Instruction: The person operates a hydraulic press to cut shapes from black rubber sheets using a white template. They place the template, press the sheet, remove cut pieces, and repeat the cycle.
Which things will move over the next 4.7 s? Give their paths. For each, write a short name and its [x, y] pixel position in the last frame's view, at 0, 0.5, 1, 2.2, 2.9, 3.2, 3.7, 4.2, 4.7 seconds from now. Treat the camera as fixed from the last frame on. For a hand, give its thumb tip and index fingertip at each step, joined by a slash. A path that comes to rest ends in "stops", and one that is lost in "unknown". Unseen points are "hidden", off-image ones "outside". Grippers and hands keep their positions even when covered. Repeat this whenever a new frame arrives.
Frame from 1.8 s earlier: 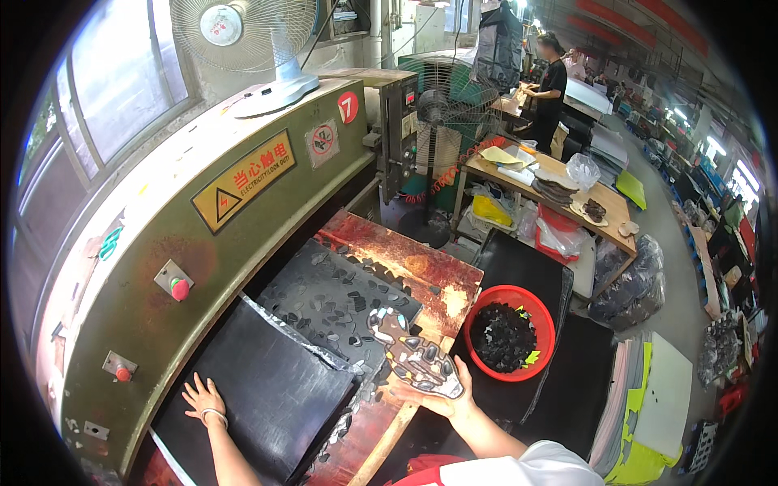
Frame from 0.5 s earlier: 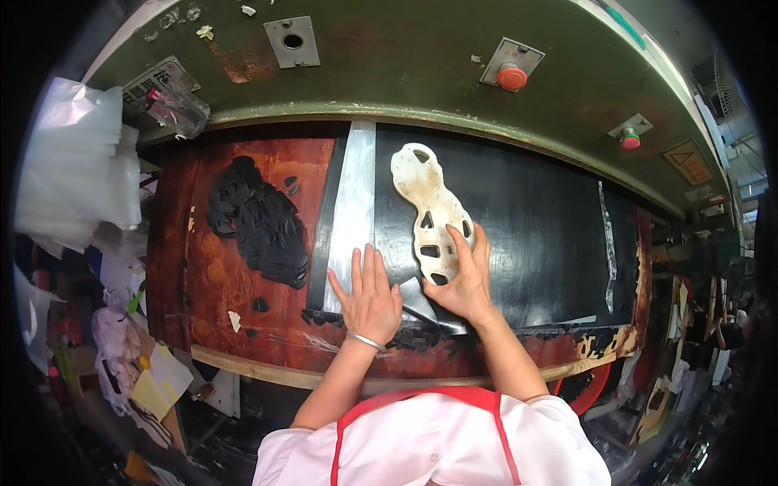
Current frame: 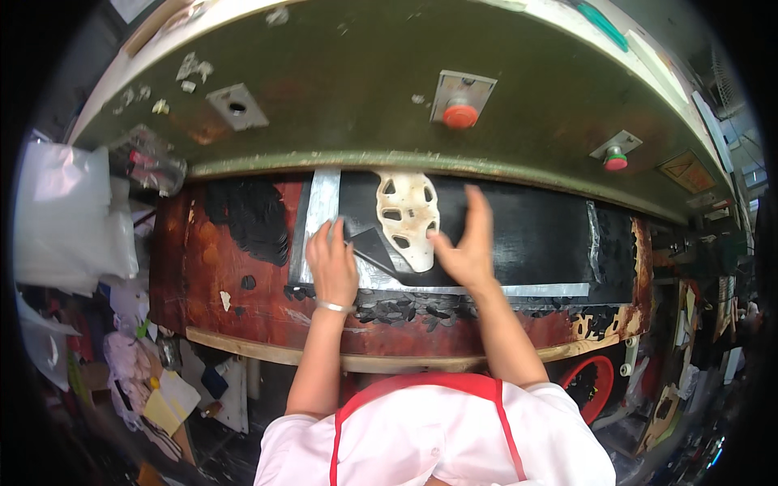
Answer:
white sole-shaped cutting template: [405, 207] [420, 178] [420, 178] [471, 246] [454, 213] [449, 192] [449, 192] [449, 192] [450, 242]
black rubber sheet: [474, 231] [491, 201] [488, 189] [488, 189] [462, 234] [464, 205] [476, 190] [470, 212] [462, 261]
red-brown sliding press table: [407, 267] [439, 245] [519, 240] [519, 240] [425, 275] [430, 249] [440, 241] [442, 258] [427, 286]
left hand: [349, 248]/[337, 221] [367, 258]/[363, 246] [358, 259]/[348, 258] [355, 315]/[349, 287] [350, 261]/[348, 236] [369, 279]/[368, 262] [368, 258]/[368, 253] [375, 311]/[370, 316] [405, 320]/[401, 289]
right hand: [429, 234]/[470, 187] [589, 148]/[635, 162] [471, 269]/[477, 271] [456, 311]/[494, 268] [472, 236]/[515, 200] [596, 144]/[637, 158] [554, 212]/[588, 202] [504, 291]/[504, 289] [442, 308]/[475, 268]

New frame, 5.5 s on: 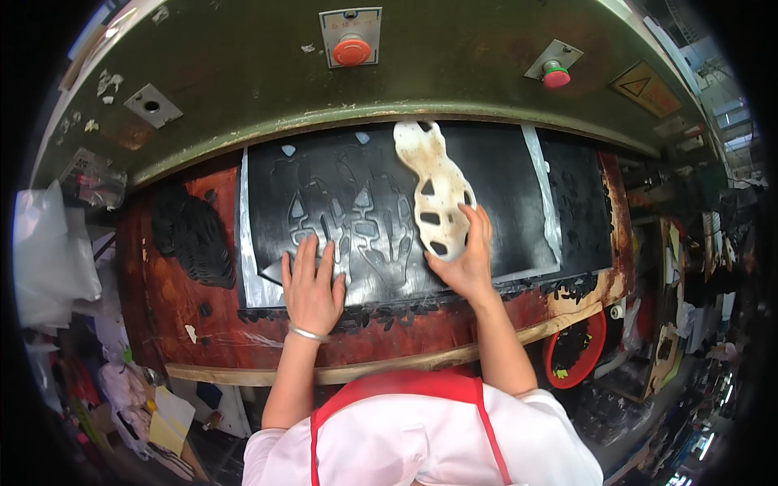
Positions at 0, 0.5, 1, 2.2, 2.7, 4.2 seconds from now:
white sole-shaped cutting template: [436, 188] [433, 155] [433, 155] [433, 155] [437, 156] [488, 125]
black rubber sheet: [401, 213] [400, 145] [523, 156] [420, 186] [409, 172] [400, 156]
red-brown sliding press table: [377, 249] [391, 218] [458, 204] [399, 239] [394, 218] [407, 202]
left hand: [337, 277]/[329, 245] [332, 258]/[329, 240] [323, 232]/[319, 230] [367, 324]/[364, 327] [365, 256]/[359, 218] [341, 221]/[340, 195]
right hand: [432, 251]/[463, 206] [526, 73]/[580, 79] [569, 111]/[595, 106] unknown

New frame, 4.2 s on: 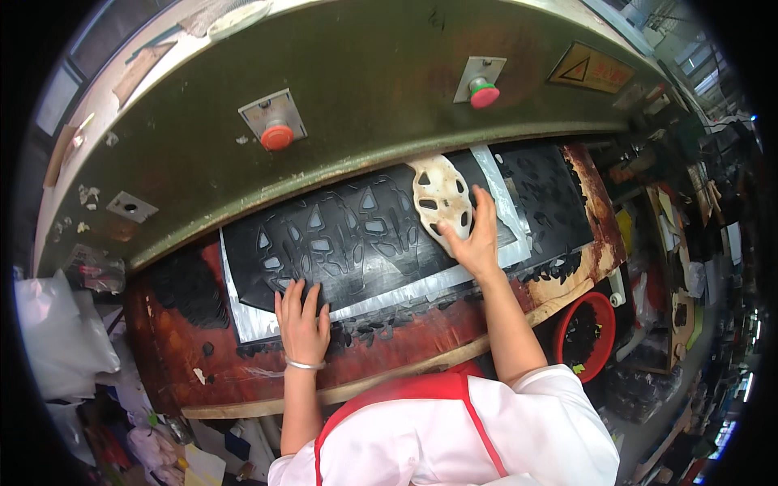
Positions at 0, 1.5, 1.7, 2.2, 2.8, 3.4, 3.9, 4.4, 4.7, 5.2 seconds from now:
white sole-shaped cutting template: [440, 194] [418, 284] [418, 284] [474, 264] [578, 285] [577, 294] stops
black rubber sheet: [362, 237] [348, 229] [341, 263] [389, 296] [389, 296] [389, 296] [389, 296] [390, 301] [393, 295] [391, 313]
red-brown sliding press table: [377, 279] [330, 230] [325, 231] [373, 266] stops
bunch of black rubber cutouts: hidden hidden hidden hidden [466, 314] [473, 309] [287, 239] [411, 330] [331, 262] [278, 340]
left hand: [323, 306]/[316, 285] [395, 321]/[385, 321] [388, 323]/[381, 327] [416, 312]/[397, 291] [441, 370]/[447, 350] [449, 271]/[452, 274] [272, 227]/[282, 199] [442, 372]/[447, 357] [262, 226]/[287, 222] [332, 342]/[337, 328]
right hand: [445, 220]/[481, 183] [480, 237]/[494, 219] [468, 229]/[479, 190] [500, 269]/[511, 237] [551, 314]/[578, 291] [454, 365]/[463, 334] [461, 370]/[462, 342] [449, 364]/[437, 366] [448, 356]/[437, 356] [428, 383]/[416, 375]

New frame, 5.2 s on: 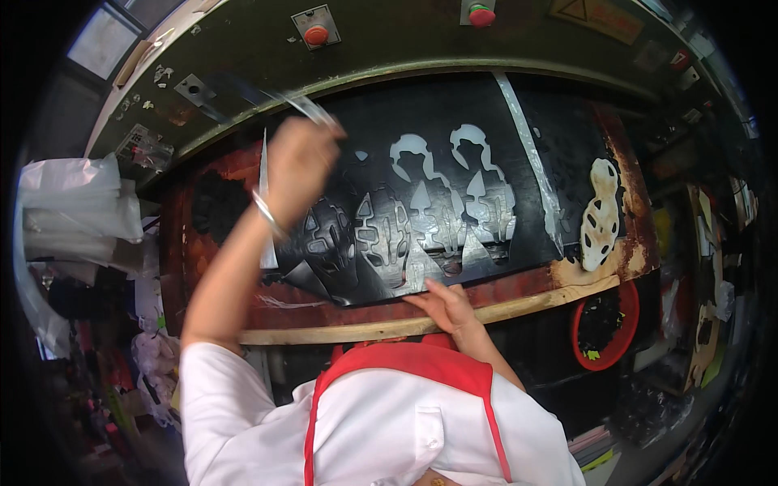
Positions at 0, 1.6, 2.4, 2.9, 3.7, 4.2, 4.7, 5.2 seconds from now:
black rubber sheet: [401, 194] [398, 190] [400, 176] [400, 174] [382, 177] [382, 185] [411, 191] [403, 193]
bunch of black rubber cutouts: [280, 103] [301, 231] [110, 147] [117, 204] [213, 207] [222, 210] stops
left hand: [326, 147]/[333, 131] [335, 248]/[339, 241] [49, 130]/[69, 118] [85, 212]/[91, 198] [263, 221]/[255, 204] [304, 262]/[288, 248] [258, 249]/[249, 233] [263, 230]/[251, 222]
right hand: [428, 279]/[418, 270] [371, 281]/[359, 274] [385, 268]/[386, 272] [394, 269]/[397, 278] [426, 289]/[421, 289] [516, 265]/[504, 266] [549, 307]/[545, 299] [564, 246]/[600, 219]

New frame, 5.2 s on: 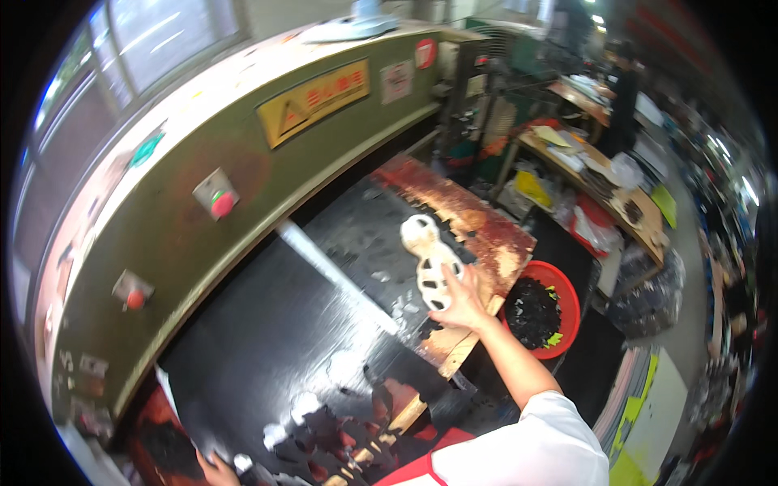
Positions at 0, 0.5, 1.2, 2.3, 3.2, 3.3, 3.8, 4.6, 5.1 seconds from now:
white sole-shaped cutting template: [434, 264] [434, 284] [299, 333] [187, 369] [187, 369] [187, 369] [187, 369] [191, 394] [192, 395]
black rubber sheet: [292, 358] [290, 367] [249, 393] [232, 371] [263, 330] [229, 347] [211, 405] [240, 389] [240, 389]
red-brown sliding press table: [316, 346] [316, 346] [316, 346] [301, 374] [284, 359] [256, 356] [227, 393] [248, 407] [248, 407]
left hand: [208, 451]/[197, 448] [210, 455]/[198, 453] [223, 448]/[206, 446] [193, 413]/[182, 406] [210, 407]/[215, 415] [210, 404]/[216, 411] [194, 428]/[196, 430] [248, 420]/[241, 420] [234, 438]/[214, 427]
right hand: [433, 313]/[445, 265] [487, 284]/[439, 275] [336, 387]/[322, 324] [243, 336]/[239, 300] [366, 237]/[372, 227] [360, 236]/[364, 228] [253, 279]/[255, 266] [262, 385]/[249, 362] [236, 428]/[206, 383]

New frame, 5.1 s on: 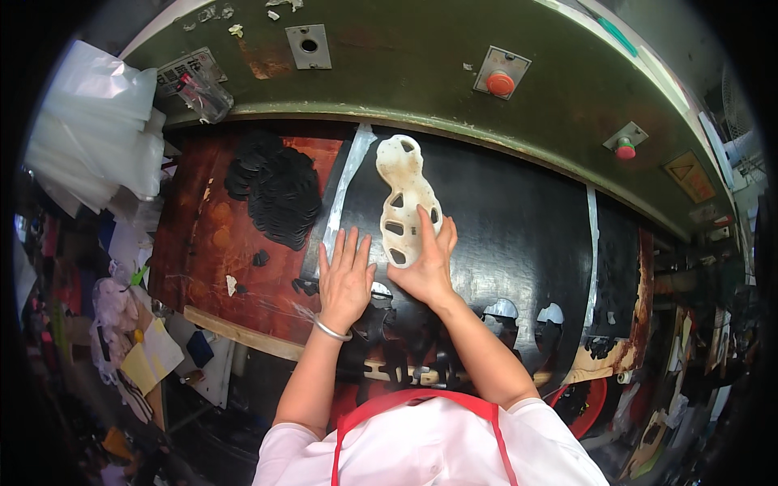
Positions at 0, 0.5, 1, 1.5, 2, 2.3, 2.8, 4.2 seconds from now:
white sole-shaped cutting template: [407, 200] [470, 208] [472, 158] [483, 151] [497, 143] [497, 143] [462, 199] [502, 192]
black rubber sheet: [468, 249] [468, 249] [465, 216] [473, 194] [474, 211] [472, 221] [463, 245] [471, 212]
red-brown sliding press table: [413, 255] [413, 255] [426, 228] [446, 214] [451, 213] [449, 222] [423, 252] [457, 221]
left hand: [371, 266]/[365, 237] [367, 273]/[364, 240] [368, 214]/[368, 185] [350, 196]/[340, 205] [342, 208]/[335, 219] [332, 253]/[328, 262] [333, 314]/[327, 316] [343, 231]/[334, 237]
right hand: [392, 264]/[426, 205] [461, 273]/[497, 220] [470, 202]/[516, 164] [605, 150]/[642, 167] [584, 247]/[578, 256] [589, 252]/[598, 248] [441, 275]/[473, 214] [600, 154]/[635, 162]

